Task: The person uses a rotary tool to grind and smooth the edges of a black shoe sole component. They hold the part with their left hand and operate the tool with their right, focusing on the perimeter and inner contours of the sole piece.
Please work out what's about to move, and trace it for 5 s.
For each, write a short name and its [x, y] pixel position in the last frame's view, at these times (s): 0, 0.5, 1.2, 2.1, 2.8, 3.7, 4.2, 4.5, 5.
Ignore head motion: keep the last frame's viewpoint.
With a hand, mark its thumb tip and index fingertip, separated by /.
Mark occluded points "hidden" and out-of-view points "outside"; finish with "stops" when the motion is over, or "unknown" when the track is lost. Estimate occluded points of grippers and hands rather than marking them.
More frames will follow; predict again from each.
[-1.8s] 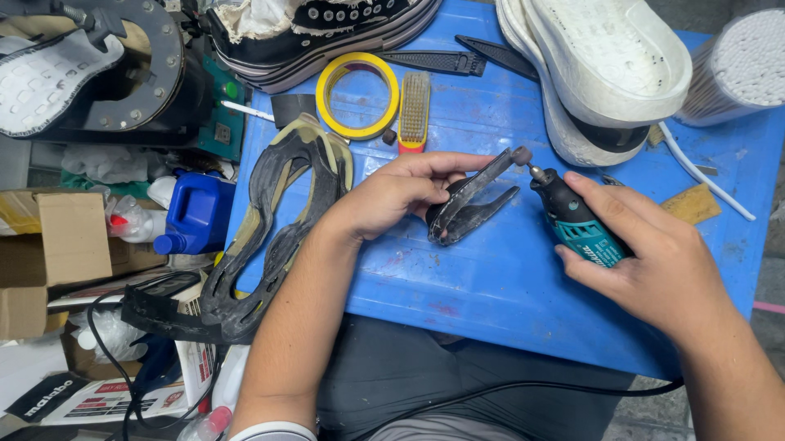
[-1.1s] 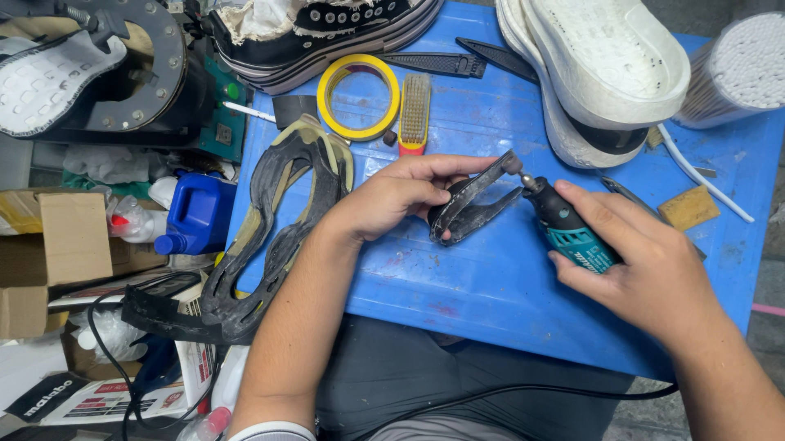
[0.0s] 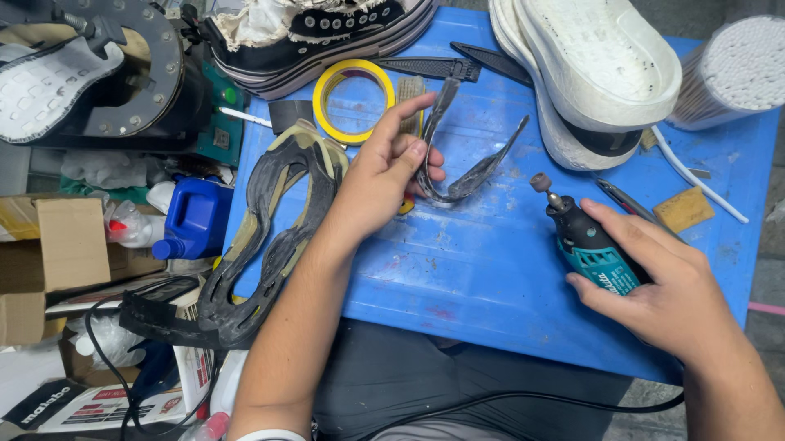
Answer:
teal and black rotary tool: [591, 251] [593, 257] [591, 252] [570, 248] [563, 252] [553, 267] [554, 265] [545, 274] [547, 272]
black U-shaped sole piece: [460, 187] [478, 197] [467, 239] [461, 244] stops
left hand: [425, 145]/[431, 96] [427, 182]/[406, 182] [475, 214]/[490, 184] [477, 215]/[495, 191] [493, 187]/[498, 197] [489, 177]/[495, 194] stops
right hand: [574, 284]/[590, 204] [589, 297]/[582, 213] [586, 289]/[577, 214] [571, 283]/[553, 218] [565, 285]/[547, 223] [560, 300]/[538, 236] [561, 300]/[538, 236] [558, 306]/[531, 247] [556, 305]/[533, 241]

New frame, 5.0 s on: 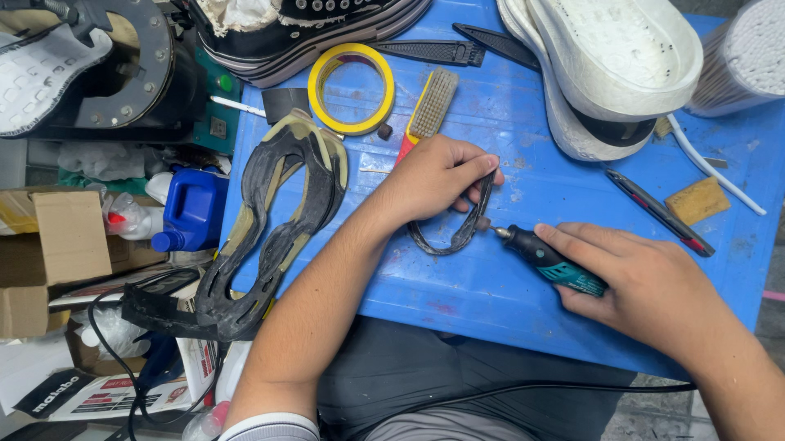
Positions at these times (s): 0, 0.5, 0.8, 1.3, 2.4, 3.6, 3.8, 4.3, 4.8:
teal and black rotary tool: [553, 263] [551, 264] [541, 275] [580, 263] [566, 257] [565, 256] [556, 269] [564, 269] [583, 264]
black U-shaped sole piece: [464, 233] [466, 231] [470, 225] [480, 223] [476, 227] [478, 226] [477, 222] [484, 215] [481, 205]
left hand: [495, 160]/[499, 181] [495, 156]/[499, 177] [492, 147]/[498, 168] [477, 136]/[485, 161] [483, 179]/[490, 180] [484, 170]/[491, 176] [484, 167]/[491, 169] [483, 156]/[490, 151] [485, 179]/[457, 129]
right hand: [562, 297]/[539, 232] [562, 297]/[539, 235] [556, 309]/[528, 250] [586, 297]/[567, 232] [578, 290]/[545, 228] [576, 292]/[549, 223] [567, 301]/[535, 237] [571, 302]/[545, 237] [581, 298]/[570, 232]

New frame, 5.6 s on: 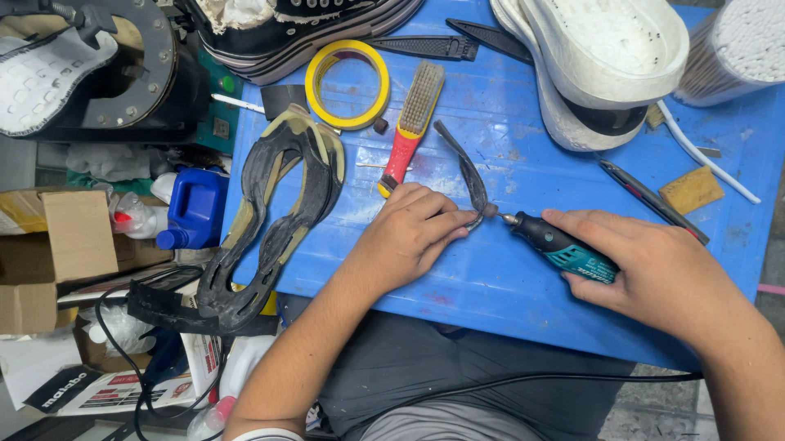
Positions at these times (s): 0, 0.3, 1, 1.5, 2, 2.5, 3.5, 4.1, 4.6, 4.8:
teal and black rotary tool: [564, 249] [562, 250] [555, 250] [582, 252] [568, 259] [559, 262] stops
black U-shaped sole piece: [476, 192] [476, 194] [466, 194] [475, 220] [466, 242] [461, 251] [461, 243] stops
left hand: [464, 239]/[472, 219] [462, 236]/[470, 218] [459, 234]/[469, 216] [448, 200]/[476, 173] [465, 214]/[471, 210] [471, 229]/[476, 216] [470, 218]/[475, 203] [470, 221]/[477, 206] [471, 221]/[478, 206] [474, 212]/[475, 197]
right hand: [569, 283]/[547, 216] [567, 286]/[544, 218] [563, 289]/[539, 222] [576, 287]/[566, 220] [578, 290]/[546, 231] [571, 293]/[534, 232] [567, 293]/[535, 229] stops

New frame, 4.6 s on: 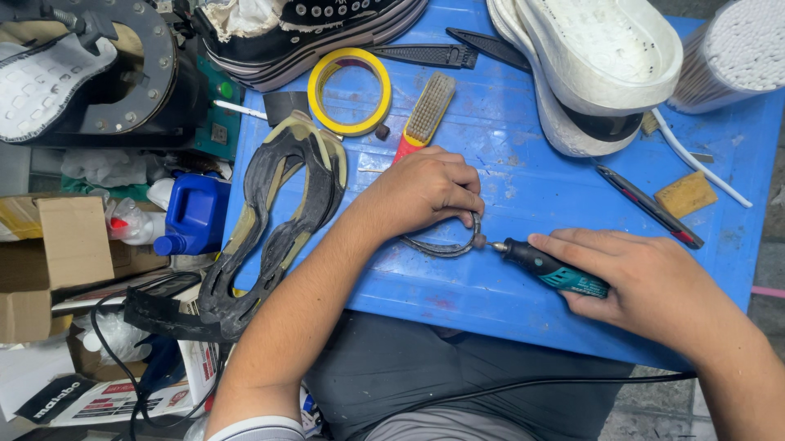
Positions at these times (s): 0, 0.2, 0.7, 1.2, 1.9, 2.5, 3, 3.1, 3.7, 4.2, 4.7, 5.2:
teal and black rotary tool: [553, 269] [555, 270] [566, 260] [562, 256] [552, 261] [552, 264] [557, 259] [555, 261] [576, 247] [561, 246] [553, 257] [557, 250]
black U-shaped sole piece: [461, 250] [463, 246] [467, 236] [463, 238] [462, 237] [464, 237] [464, 237] [463, 237] [470, 227] stops
left hand: [473, 226]/[480, 211] [476, 217]/[478, 202] [468, 218]/[497, 202] [473, 218]/[476, 201] [475, 213]/[477, 197] [474, 212]/[478, 194] [473, 210]/[477, 193] [473, 211]/[477, 193] [473, 198]/[477, 173] [472, 203]/[483, 193] [472, 195]/[480, 182] [469, 192]/[481, 179]
right hand: [566, 303]/[533, 240] [568, 303]/[536, 239] [571, 293]/[549, 229] [568, 289]/[543, 225] [566, 295]/[535, 233] [560, 297]/[531, 232] [564, 293]/[539, 227] [560, 296]/[538, 229] [580, 280]/[557, 217] [564, 280]/[542, 214] [560, 290]/[532, 227] [560, 285]/[540, 216]

